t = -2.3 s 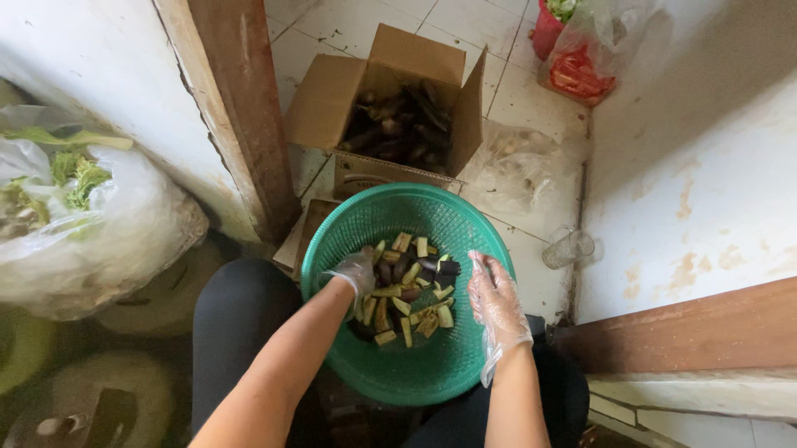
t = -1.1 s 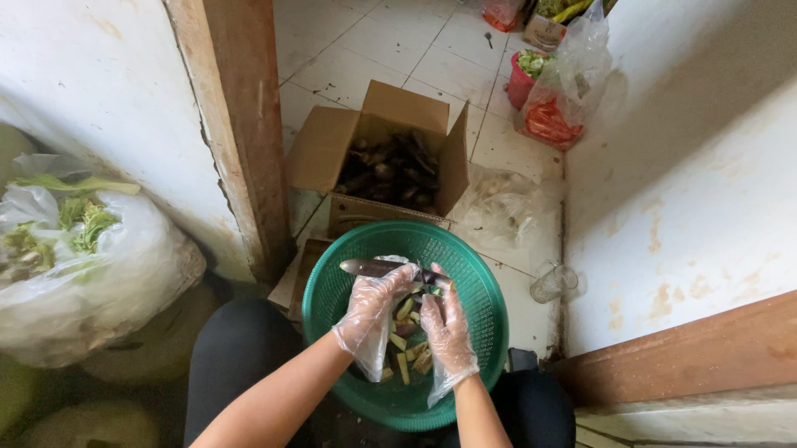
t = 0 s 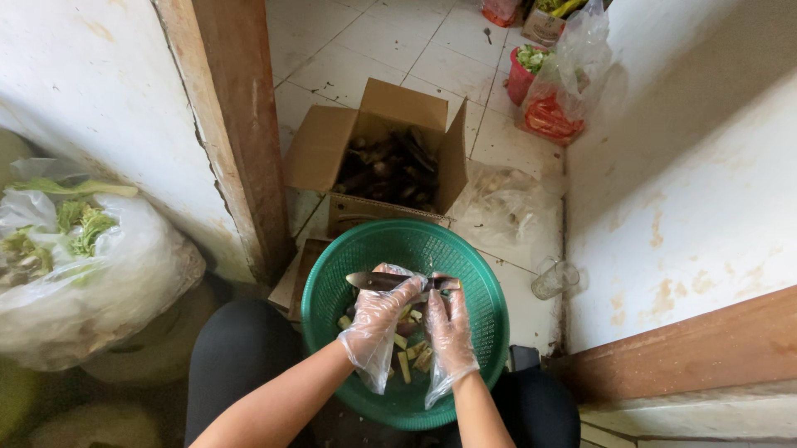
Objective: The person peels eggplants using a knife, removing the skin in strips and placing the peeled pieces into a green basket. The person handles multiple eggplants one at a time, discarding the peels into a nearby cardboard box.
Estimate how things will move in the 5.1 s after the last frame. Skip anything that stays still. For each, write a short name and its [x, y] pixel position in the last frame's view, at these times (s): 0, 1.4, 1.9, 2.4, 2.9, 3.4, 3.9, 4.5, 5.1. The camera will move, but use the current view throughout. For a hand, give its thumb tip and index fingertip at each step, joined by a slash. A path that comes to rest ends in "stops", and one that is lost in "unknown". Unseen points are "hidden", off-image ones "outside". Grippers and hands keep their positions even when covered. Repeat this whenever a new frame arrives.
small kitchen knife: [431, 285] [487, 279] [469, 295] [436, 298] [428, 309] [426, 312] [434, 288] [434, 302] [429, 291]
slender purple eggplant: [386, 281] [428, 303] [428, 295] [422, 288] [424, 307] [415, 305] [407, 368] [416, 295] [423, 282]
left hand: [420, 282]/[409, 276] [416, 286]/[435, 302] [428, 298]/[436, 305] [414, 289]/[422, 303] [425, 314]/[427, 327] [406, 301]/[410, 327] [424, 373]/[408, 388] [411, 320]/[425, 294] [418, 294]/[422, 300]
right hand: [432, 293]/[434, 278] [474, 295]/[471, 288] [473, 303]/[459, 278] [439, 314]/[435, 280] [431, 318]/[426, 292] [428, 325]/[424, 287] [435, 305]/[434, 296] [437, 306]/[429, 293] [430, 305]/[431, 282]

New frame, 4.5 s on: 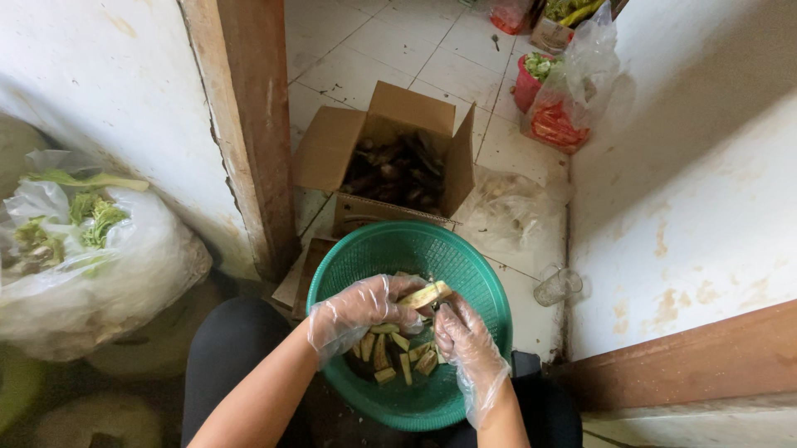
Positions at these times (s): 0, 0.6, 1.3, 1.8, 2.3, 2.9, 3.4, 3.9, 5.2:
small kitchen knife: [438, 305] [434, 294] [434, 298] [435, 313] [500, 311] [507, 308] [458, 292] [422, 311] [447, 295]
left hand: [416, 322]/[430, 297] [423, 296]/[427, 302] [414, 291]/[424, 304] [412, 316]/[417, 332] [401, 308]/[398, 278] [408, 337]/[403, 332] [388, 188]/[391, 188] [416, 174]/[414, 174] [391, 98]/[403, 113]
right hand: [442, 309]/[434, 296] [435, 308]/[436, 285] [434, 313]/[435, 281] [436, 329]/[433, 292] [487, 304]/[475, 298] [494, 297]/[482, 291] [461, 304]/[461, 291] [434, 323]/[432, 308] [457, 315]/[455, 298]

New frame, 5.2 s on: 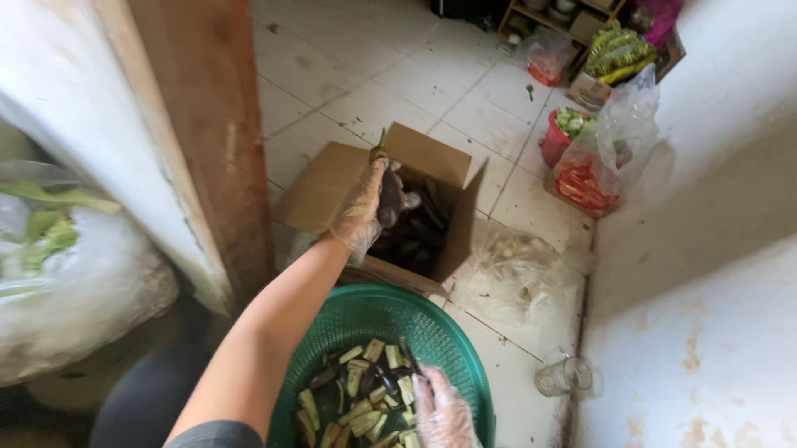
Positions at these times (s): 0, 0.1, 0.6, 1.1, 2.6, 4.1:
small kitchen knife: [412, 358] [420, 350] [406, 359] [395, 375] [393, 357] [413, 367]
plump purple eggplant: [389, 193] [383, 196] [365, 346] [374, 371] [380, 363] [382, 386]
left hand: [383, 164]/[396, 176] [373, 158]/[394, 171] [378, 374]/[390, 344] [380, 394]/[387, 364] [385, 392]/[392, 377] [387, 419]/[396, 400]
right hand: [418, 381]/[420, 363] [426, 370]/[431, 355] [412, 384]/[412, 351] [401, 392]/[405, 356] [400, 380]/[401, 356] [418, 390]/[406, 366]

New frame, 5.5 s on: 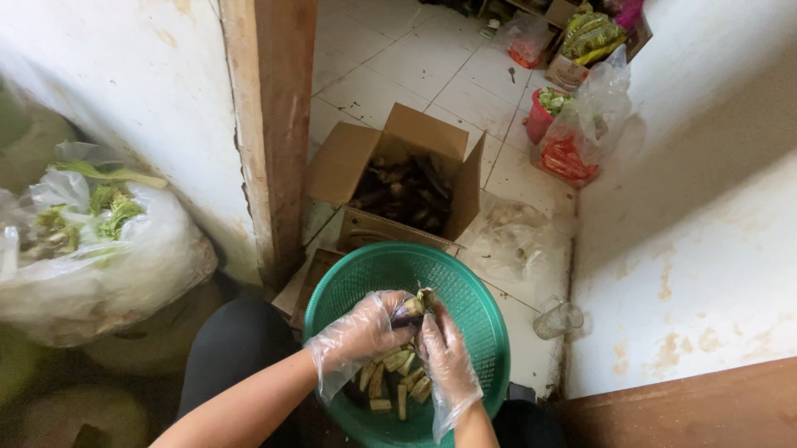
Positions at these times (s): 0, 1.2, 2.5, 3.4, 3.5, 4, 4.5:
small kitchen knife: [427, 309] hidden [149, 215] [337, 224] [357, 225] [439, 315] [476, 312]
plump purple eggplant: [403, 314] [146, 270] [151, 273] [289, 278] [317, 274] [410, 280] [431, 286]
left hand: [417, 336]/[421, 320] [114, 231]/[114, 220] [96, 236]/[142, 218] [266, 229]/[299, 229] [284, 230]/[315, 227] [373, 233]/[407, 242] [427, 243]/[435, 244]
right hand: [426, 316]/[426, 293] [91, 198]/[94, 207] [135, 207]/[122, 194] [306, 241]/[308, 242] [351, 249]/[355, 254] [434, 313]/[440, 308] [502, 324]/[463, 323]

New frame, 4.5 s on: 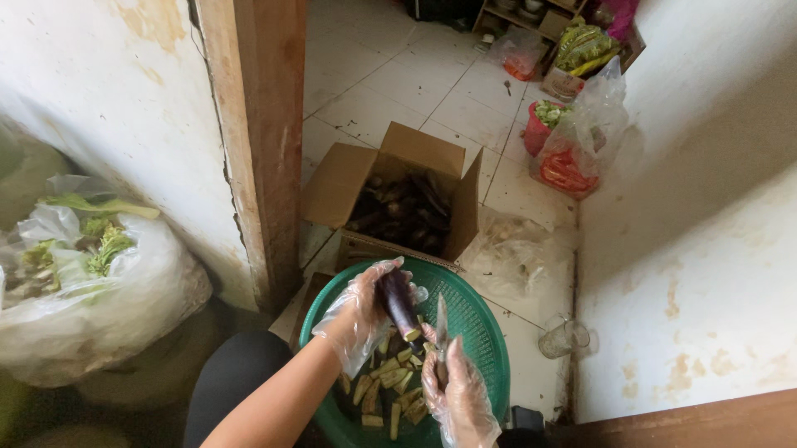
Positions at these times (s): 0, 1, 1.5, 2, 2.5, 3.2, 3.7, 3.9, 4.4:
small kitchen knife: [441, 329] [400, 348] [403, 355] [404, 364] hidden hidden hidden hidden hidden
plump purple eggplant: [398, 304] [377, 304] [379, 306] [389, 320] [393, 323] [405, 337] [409, 345] [409, 347] [411, 357]
left hand: [392, 261]/[402, 261] [354, 253]/[369, 264] [354, 255]/[368, 268] [368, 265]/[378, 280] [373, 267]/[386, 284] [389, 272]/[403, 293] [398, 284]/[412, 305] [390, 284]/[413, 300] [397, 285]/[422, 307]
right hand: [465, 340]/[430, 340] [403, 370]/[398, 346] [403, 374]/[403, 342] [403, 371]/[403, 348] [402, 373]/[405, 338] [412, 371]/[420, 334] [414, 365]/[422, 331] [419, 364]/[423, 333] [419, 364]/[420, 340]

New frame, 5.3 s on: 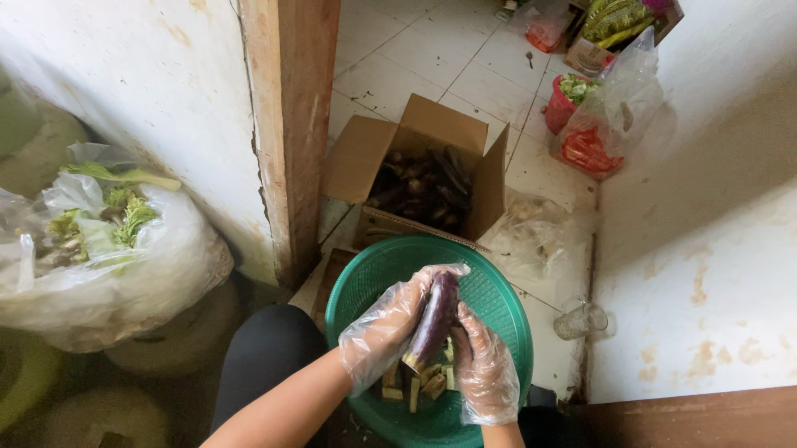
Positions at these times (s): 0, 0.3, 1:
left hand: [426, 270]/[460, 275] [425, 272]/[454, 287] [428, 286]/[453, 297]

